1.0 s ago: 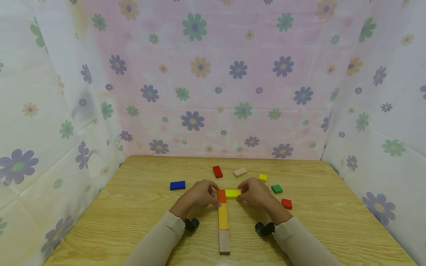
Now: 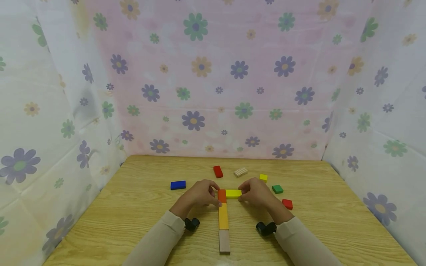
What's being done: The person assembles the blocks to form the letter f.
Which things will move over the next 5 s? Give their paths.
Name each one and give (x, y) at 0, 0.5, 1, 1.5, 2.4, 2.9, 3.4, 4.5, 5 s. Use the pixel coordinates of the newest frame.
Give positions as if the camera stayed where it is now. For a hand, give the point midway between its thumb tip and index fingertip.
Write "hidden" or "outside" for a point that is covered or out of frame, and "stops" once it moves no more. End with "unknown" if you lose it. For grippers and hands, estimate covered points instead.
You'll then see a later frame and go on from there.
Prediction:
blue rectangular block: (178, 185) (178, 185) (178, 185) (178, 185) (178, 185) (178, 185) (179, 185) (191, 188) (198, 189)
left hand: (225, 199) (225, 198) (216, 188) (202, 179) (184, 183) (181, 186) (180, 188) (193, 189) (200, 191)

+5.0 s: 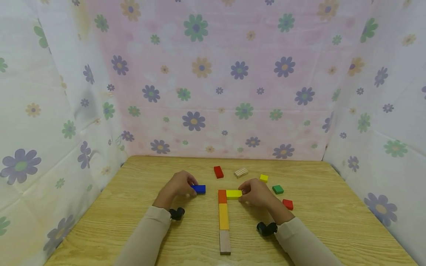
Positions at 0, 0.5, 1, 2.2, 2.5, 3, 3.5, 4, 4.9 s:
blue rectangular block: (198, 189) (204, 191) (207, 193) (211, 195) stops
left hand: (201, 192) (206, 193) (210, 195) (213, 197) stops

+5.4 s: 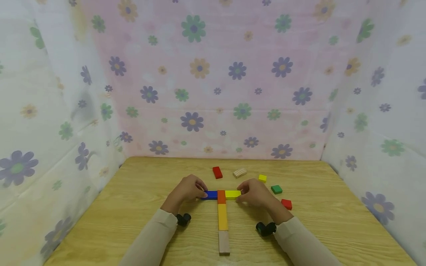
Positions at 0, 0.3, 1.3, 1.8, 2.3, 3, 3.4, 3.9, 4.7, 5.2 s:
long red block: (217, 172) (217, 172) (217, 172) (217, 175) (217, 176) (222, 177) (225, 177) (226, 177) (222, 180) (222, 182)
right hand: (241, 196) (242, 192) (228, 177) (223, 175) (221, 178) (226, 180) (229, 179) (231, 179) (227, 181) (225, 184)

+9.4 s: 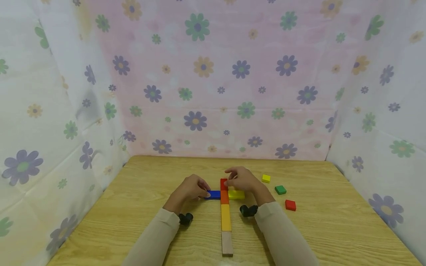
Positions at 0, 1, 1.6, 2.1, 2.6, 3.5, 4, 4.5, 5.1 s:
light striped wooden block: (245, 171) (243, 173) (240, 173) (238, 172) (232, 173) stops
right hand: (228, 178) (248, 172) (249, 174) (246, 171) (240, 172) stops

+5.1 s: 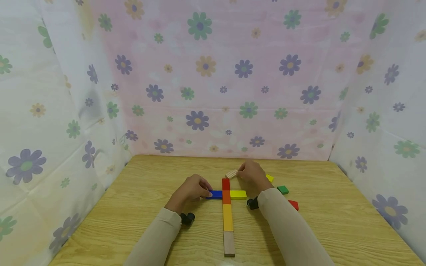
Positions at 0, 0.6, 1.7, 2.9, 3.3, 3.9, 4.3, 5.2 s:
small yellow square block: (270, 178) (270, 178) hidden (269, 179) (269, 179) (264, 176) (257, 174) (247, 173)
right hand: (242, 175) (242, 176) (250, 169) (273, 180) (274, 181) (269, 178) (262, 177) (252, 175)

